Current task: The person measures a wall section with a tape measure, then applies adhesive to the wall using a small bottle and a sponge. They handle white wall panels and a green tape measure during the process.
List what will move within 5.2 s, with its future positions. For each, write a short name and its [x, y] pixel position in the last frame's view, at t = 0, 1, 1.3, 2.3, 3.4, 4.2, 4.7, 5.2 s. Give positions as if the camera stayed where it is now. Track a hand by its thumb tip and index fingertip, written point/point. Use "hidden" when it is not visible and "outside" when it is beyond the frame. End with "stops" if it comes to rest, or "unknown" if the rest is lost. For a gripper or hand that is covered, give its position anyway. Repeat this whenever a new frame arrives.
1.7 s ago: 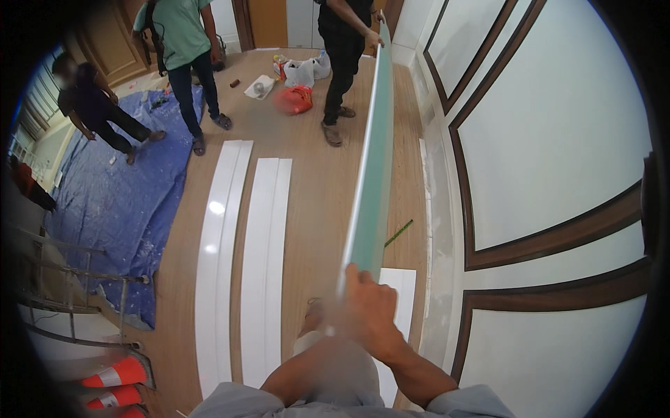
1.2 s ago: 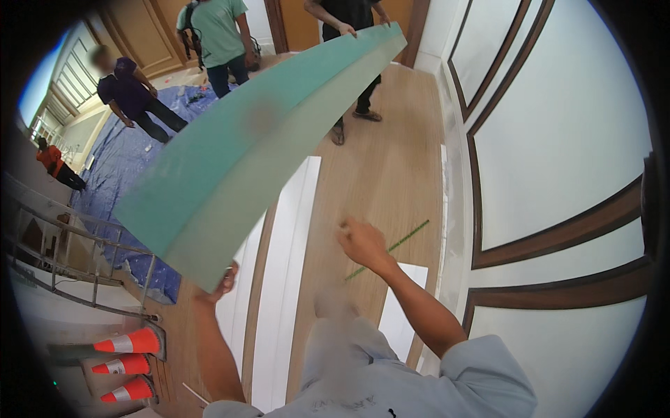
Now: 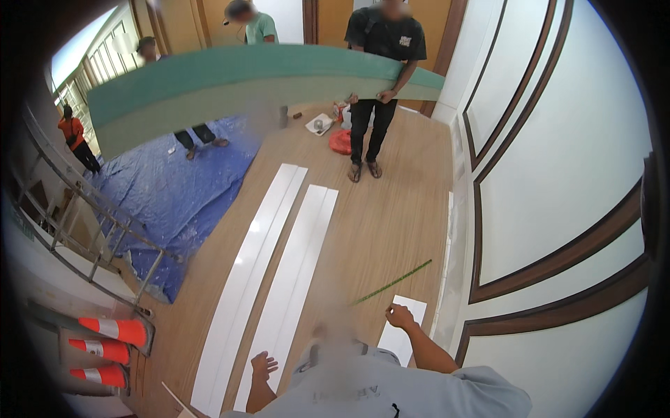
long wall panel with green backing: [262, 82] [262, 82] [271, 103] [356, 187] [455, 280] stops
green tape measure: [389, 285] [389, 285] [389, 285] [389, 285] [389, 285] [376, 277] [374, 292] [386, 283]
left hand: [265, 353]/[265, 353] [162, 235]/[140, 232] [135, 147]/[120, 141] [316, 260]/[313, 249] [292, 342]/[286, 335] [317, 346]/[321, 342] [308, 352]/[309, 351] [324, 330]/[320, 329]
right hand: [387, 314]/[389, 311] [357, 249]/[357, 238] [393, 357]/[395, 355] [361, 352]/[362, 352] [345, 349]/[345, 351] [336, 308]/[349, 314] [327, 338]/[337, 338] [313, 366]/[324, 357]

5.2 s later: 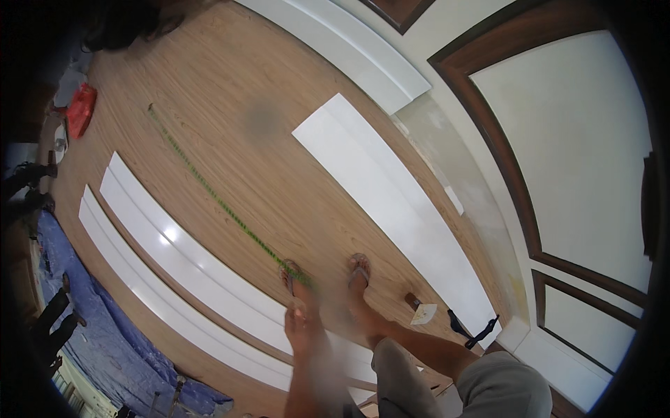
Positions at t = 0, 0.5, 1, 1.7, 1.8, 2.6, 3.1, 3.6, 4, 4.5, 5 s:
green tape measure: [232, 214] [200, 323] outside outside outside hidden hidden hidden hidden outside outside
left hand: [298, 311]/[293, 304] [281, 322]/[298, 319] outside unknown
right hand: [350, 331]/[342, 307] [380, 344]/[367, 328] [412, 336]/[398, 321] [377, 380]/[369, 358] [372, 385]/[363, 364] [366, 408]/[357, 396] [366, 409]/[356, 396] outside outside outside outside

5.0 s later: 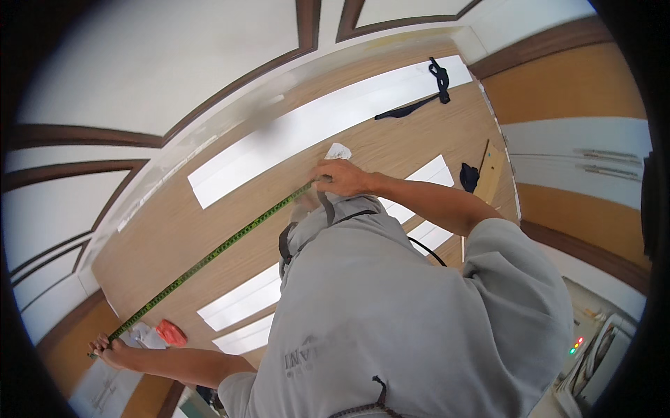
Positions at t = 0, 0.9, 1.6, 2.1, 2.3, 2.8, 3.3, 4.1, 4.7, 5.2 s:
green tape measure: [209, 256] [186, 241] [187, 261] [256, 182] [315, 178] [416, 201] [455, 205] [406, 234] [358, 260] [306, 301]
left hand: [95, 345]/[90, 341] [74, 300]/[70, 295] [75, 342]/[72, 342] [207, 185]/[211, 173] [239, 179]/[239, 171] [272, 151]/[267, 147] [388, 101]/[389, 96] [434, 162]/[437, 160] [370, 261]/[363, 267] [294, 292]/[300, 283]
right hand: [316, 186]/[311, 179] [321, 175]/[318, 170] [304, 202]/[299, 183] [266, 197]/[274, 179] [303, 186]/[312, 170] [406, 198]/[413, 200] [448, 199]/[451, 205] [328, 227]/[320, 234] [359, 260]/[357, 258] [321, 285]/[322, 271]

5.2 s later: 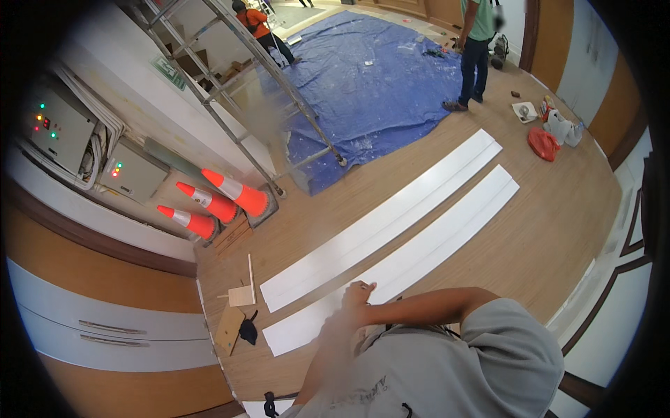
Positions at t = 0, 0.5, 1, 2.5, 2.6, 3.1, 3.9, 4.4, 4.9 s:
green tape measure: [354, 291] hidden hidden hidden hidden hidden [312, 387] hidden hidden
left hand: [375, 287]/[371, 292] [375, 309]/[362, 307] [344, 344]/[338, 343] outside/[274, 417] outside [234, 365]/[236, 358] [308, 383]/[316, 380] [342, 368]/[349, 363] [352, 367]/[359, 363]
right hand: [313, 347]/[325, 341] [318, 384]/[321, 383] [315, 326]/[314, 325] [215, 396]/[218, 395] [216, 398]/[219, 396] outside outside/[301, 417] [349, 406]/[356, 407] [362, 380]/[366, 379]

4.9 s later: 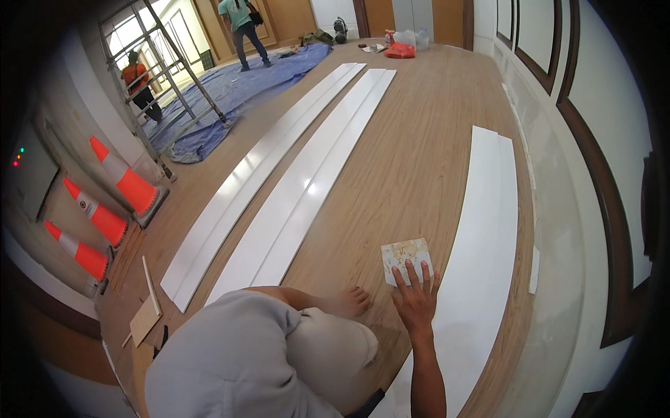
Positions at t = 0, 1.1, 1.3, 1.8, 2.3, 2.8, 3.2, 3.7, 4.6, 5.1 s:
glue-stained white square spreader: [406, 260] [476, 258] [491, 341] outside outside outside outside outside outside outside
small glass adhesive bottle: hidden [410, 275] [422, 286] [464, 372] [462, 413] [467, 415] [465, 417] [475, 410] [480, 412] [472, 410]
left hand: [359, 319]/[366, 302] [416, 287]/[416, 269] [423, 299]/[428, 280] [450, 375]/[473, 375] [454, 407]/[473, 414] [459, 408]/outside [459, 409]/outside [465, 410]/outside [472, 412]/outside [460, 413]/outside
right hand: [396, 295]/[397, 269] [478, 287]/[479, 273] [516, 357]/[517, 341] outside outside outside outside outside outside outside

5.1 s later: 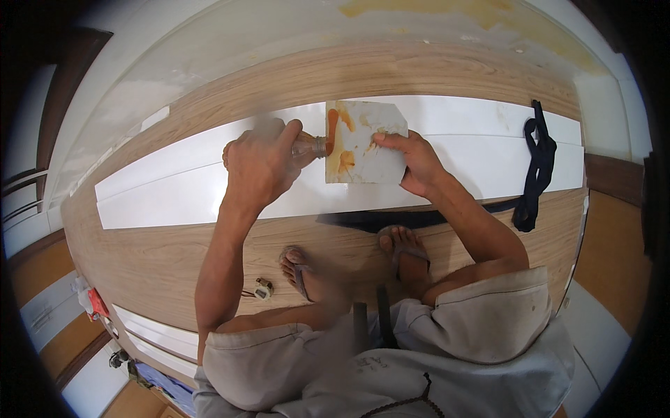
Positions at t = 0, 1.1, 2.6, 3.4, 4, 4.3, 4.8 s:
glue-stained white square spreader: [364, 142] [347, 143] [365, 37] [358, 29] [356, 22] [364, 10] [378, 5]
small glass adhesive bottle: [281, 150] [275, 142] [204, 153] [216, 167] stops
left hand: [294, 158]/[294, 131] [283, 161]/[268, 134] [224, 160]/[212, 144] [231, 176]/[220, 157] stops
right hand: [377, 136]/[366, 130] [356, 146]/[349, 138] [374, 33]/[380, 31] [367, 31]/[377, 23] [368, 17]/[374, 12] [370, 5]/[388, 1] [382, 5]/outside

